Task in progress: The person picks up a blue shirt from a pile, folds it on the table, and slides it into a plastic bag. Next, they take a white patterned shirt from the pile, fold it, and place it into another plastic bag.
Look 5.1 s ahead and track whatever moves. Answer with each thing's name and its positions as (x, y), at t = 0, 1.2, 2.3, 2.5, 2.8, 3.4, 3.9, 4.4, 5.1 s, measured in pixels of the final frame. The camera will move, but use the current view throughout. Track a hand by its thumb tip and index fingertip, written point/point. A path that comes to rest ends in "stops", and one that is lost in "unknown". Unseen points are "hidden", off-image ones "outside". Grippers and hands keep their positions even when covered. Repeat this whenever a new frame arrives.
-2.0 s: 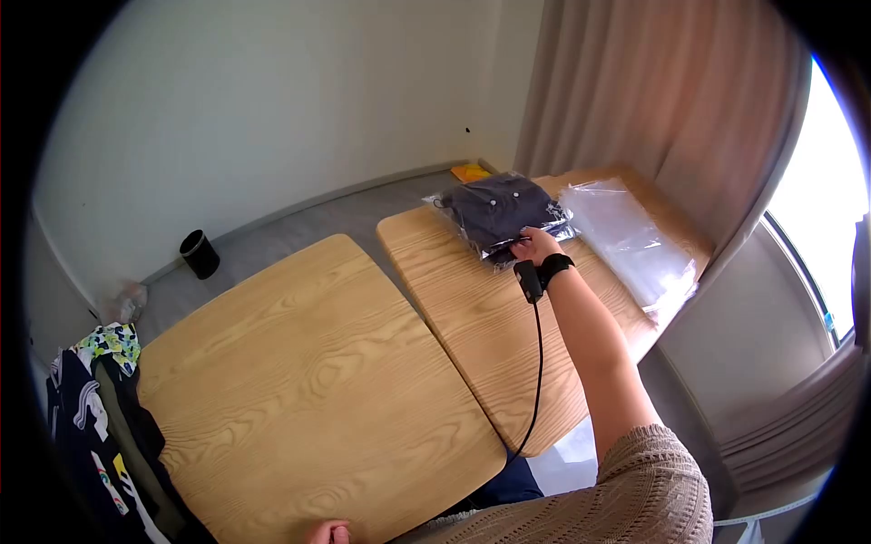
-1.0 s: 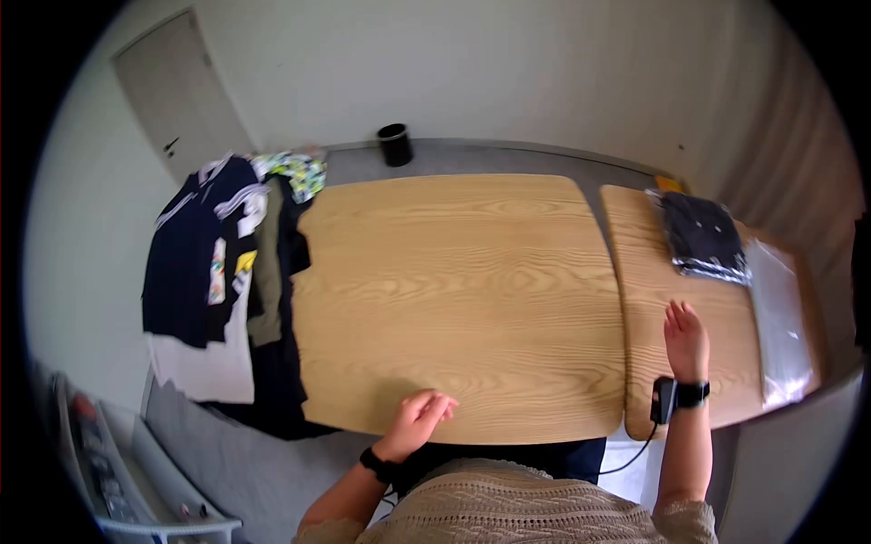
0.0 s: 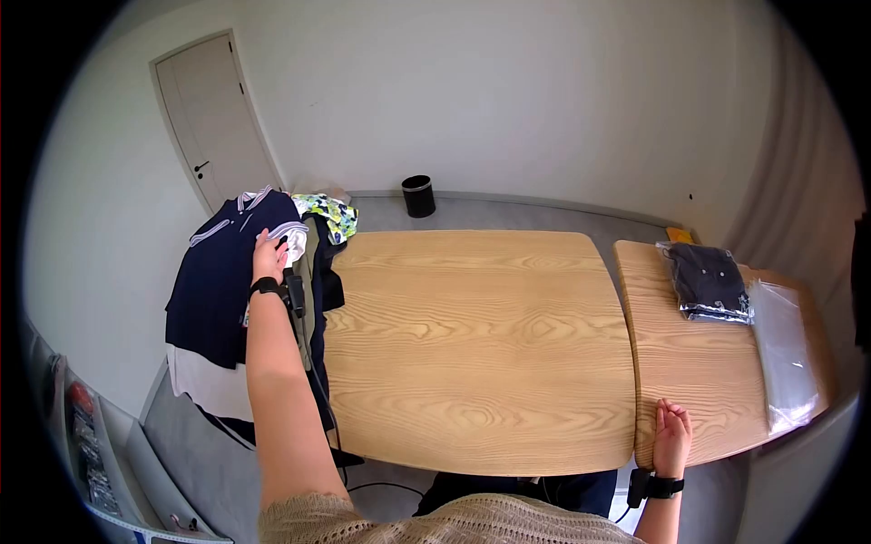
navy polo shirt with striped trim: (222, 276) (578, 396) (533, 399) (547, 400) (551, 403) (568, 392) (545, 383) (519, 381) (519, 380)
left hand: (276, 235)/(266, 225) (406, 296)/(479, 199) (522, 209)/(512, 190) (544, 327)/(545, 310) (568, 351)/(570, 338) (480, 386)/(496, 369) (441, 378)/(444, 357) (408, 354)/(390, 364) (381, 337)/(386, 337)
right hand: (673, 411)/(673, 404) (686, 418)/(700, 389) (627, 438)/(645, 414) (622, 448)/(639, 416) (619, 450)/(624, 428) (616, 436)/(618, 413) (685, 369)/(674, 365) (640, 430)/(646, 413) (628, 445)/(633, 427)

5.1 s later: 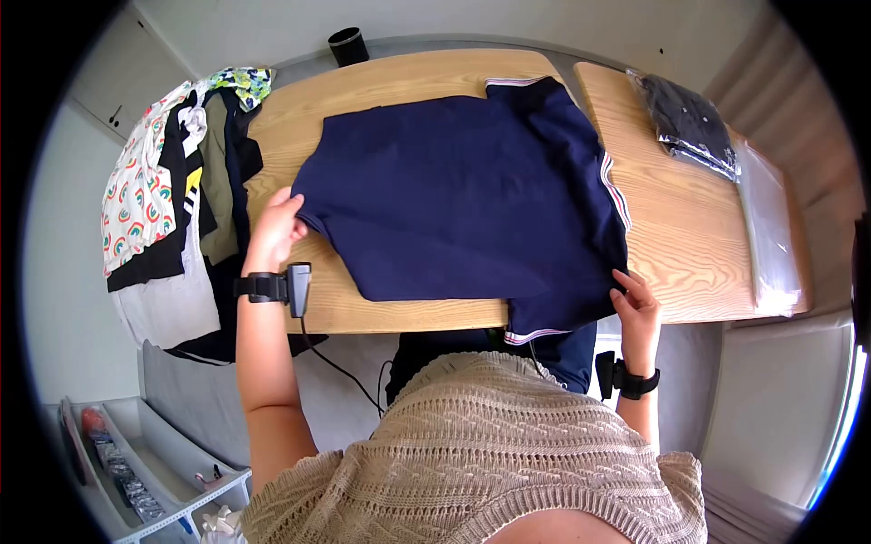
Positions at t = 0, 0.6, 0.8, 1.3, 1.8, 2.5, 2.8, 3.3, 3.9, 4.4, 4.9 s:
navy polo shirt with striped trim: (470, 204) (453, 206) (449, 206) (473, 216) (490, 247) (486, 213) (486, 219) (508, 227) (567, 234) (577, 238) (554, 233)
left hand: (301, 188)/(310, 187) (318, 227)/(324, 227) (274, 231)/(285, 241) (333, 325)/(315, 290) (298, 344)/(307, 329) (299, 273)/(281, 250) (299, 274)/(284, 250) (473, 261)/(483, 239) (547, 236)/(550, 235) (486, 256)/(508, 256) (495, 223)/(510, 224)
right hand: (614, 291)/(618, 269) (596, 295)/(596, 279) (596, 296)/(598, 280) (588, 319)/(588, 323) (623, 331)/(616, 336) (617, 258)/(620, 249) (604, 271)/(614, 274) (622, 283)/(619, 290) (607, 300)/(617, 301) (618, 304)/(627, 298) (614, 303)/(624, 299)

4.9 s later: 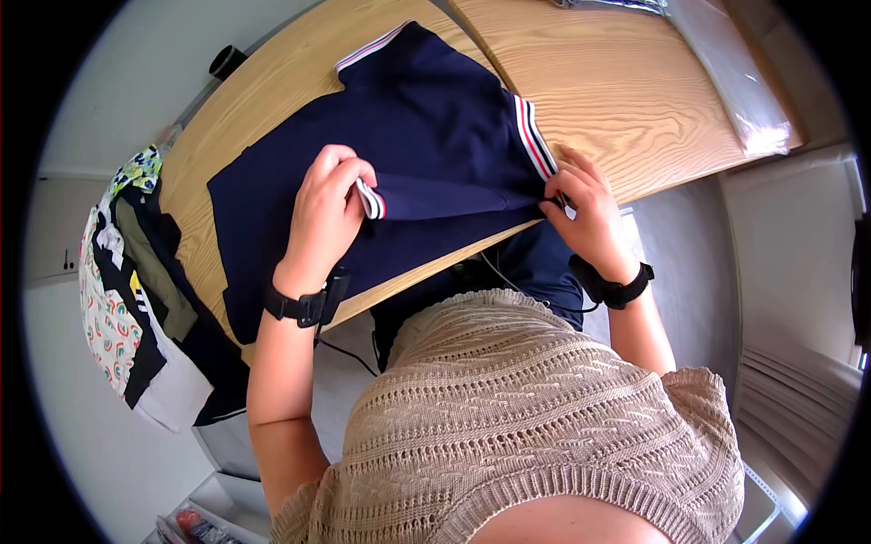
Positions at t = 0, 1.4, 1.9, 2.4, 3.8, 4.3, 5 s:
navy polo shirt with striped trim: (388, 170) (383, 176) (326, 188) (346, 181) (346, 201) (359, 174) (370, 173)
left hand: (355, 181)/(366, 176) (400, 243)/(406, 189) (204, 212)/(206, 185) (229, 177)/(223, 161) (348, 166)/(352, 95) (434, 162)/(424, 158) (455, 171)/(445, 163)
right hand: (549, 202)/(557, 193) (513, 213)/(501, 165) (546, 120)/(517, 78) (395, 50)/(415, 47) (439, 112)/(406, 115) (500, 79)/(477, 65) (501, 67)/(481, 61)

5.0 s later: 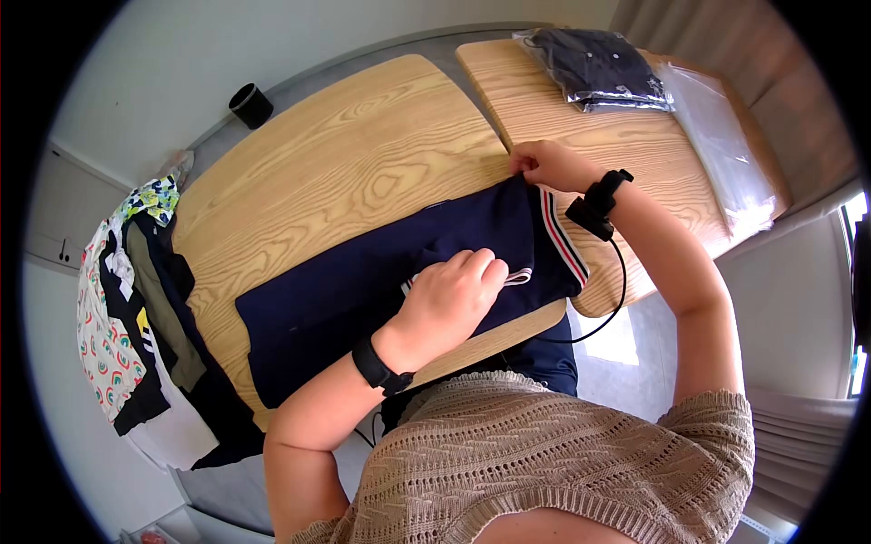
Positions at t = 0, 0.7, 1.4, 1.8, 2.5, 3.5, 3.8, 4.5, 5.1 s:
navy polo shirt with striped trim: (408, 272) (426, 275) (426, 279) (423, 279) (425, 278) (384, 301) stops
left hand: (492, 285)/(487, 280) (428, 235)/(423, 246) (442, 250)/(433, 275) (427, 236)/(423, 252) (450, 279)/(447, 239) (416, 314)/(406, 274) (425, 302)/(406, 259) (330, 310)/(316, 285) (259, 324)/(258, 339)
right hand: (529, 176)/(512, 168) (526, 175)/(517, 166) (530, 186)/(525, 181) (516, 179)/(525, 174) (535, 182)/(528, 168) (431, 220)/(422, 213) (445, 197)/(436, 205) (408, 314)/(413, 255) (412, 319)/(408, 261)

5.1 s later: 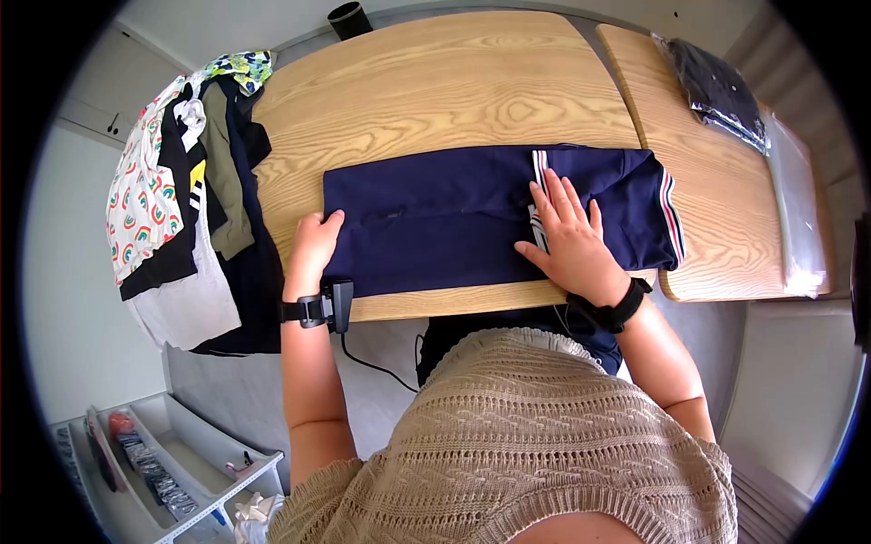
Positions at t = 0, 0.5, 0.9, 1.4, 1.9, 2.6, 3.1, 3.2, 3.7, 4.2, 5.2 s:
navy polo shirt with striped trim: (493, 220) (490, 232) (460, 243) (633, 229) (589, 230) (586, 223) (544, 223) (533, 221) (634, 196) stops
clear plastic bag: (795, 204) (795, 204) (795, 204) (795, 204) (795, 204) (795, 204) (795, 204) (795, 204) (795, 204) (807, 205) (560, 212)
left hand: (340, 205)/(328, 223) (318, 236)/(330, 240) (244, 225)/(269, 199) (618, 152)/(616, 149) (588, 169)/(583, 151) (520, 296)/(531, 254) (494, 251)/(492, 186) (495, 253)/(490, 186) (497, 247)/(478, 180) (523, 215)/(467, 164) (458, 203)/(472, 171)
right hand: (522, 240)/(538, 182) (505, 255)/(521, 194) (468, 267)/(466, 218) (473, 275)/(468, 266) (478, 268)/(471, 244) (633, 272)/(617, 246) (546, 215)/(538, 167) (545, 217)/(545, 170) (700, 211)/(701, 182) (790, 240)/(795, 237) (499, 295)/(498, 288)

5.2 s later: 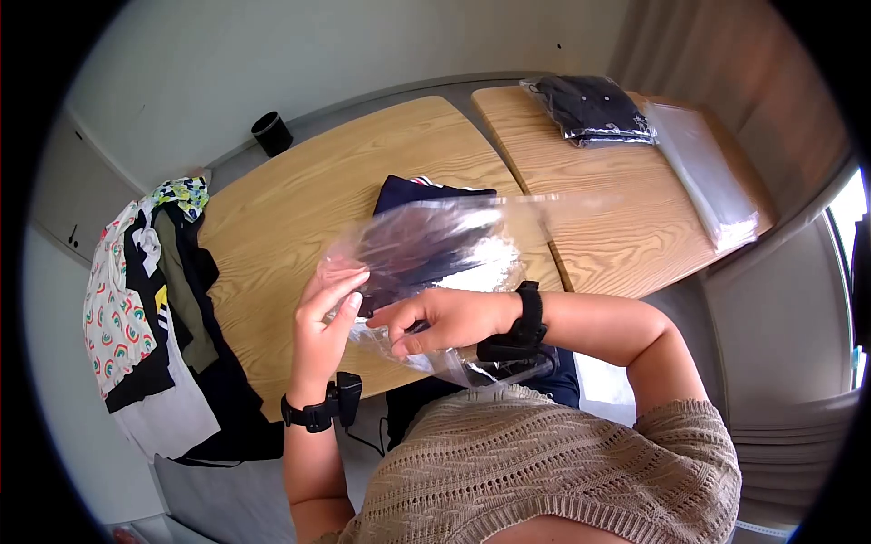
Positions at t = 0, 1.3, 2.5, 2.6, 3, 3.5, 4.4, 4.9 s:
navy polo shirt with striped trim: (429, 224) (440, 251) (569, 264) (568, 264) (578, 271) (593, 263) (582, 267) (485, 310)
clear plastic bag: (442, 279) (353, 301) (378, 243) (378, 243) (378, 243) (378, 243) (386, 260) (368, 241)
left hand: (355, 295)/(359, 268) (271, 318)/(253, 305) (528, 242)/(507, 225) (533, 242)/(513, 231) (561, 246)/(556, 224) (594, 308)/(593, 281) (427, 349)/(411, 305) (379, 318)/(382, 264)
right hand: (401, 357)/(402, 353) (466, 217)/(458, 217) (614, 266)/(608, 250) (611, 273)/(621, 248) (604, 276)/(594, 266) (609, 256)/(590, 267) (600, 261)/(587, 258) (493, 318)/(514, 312)

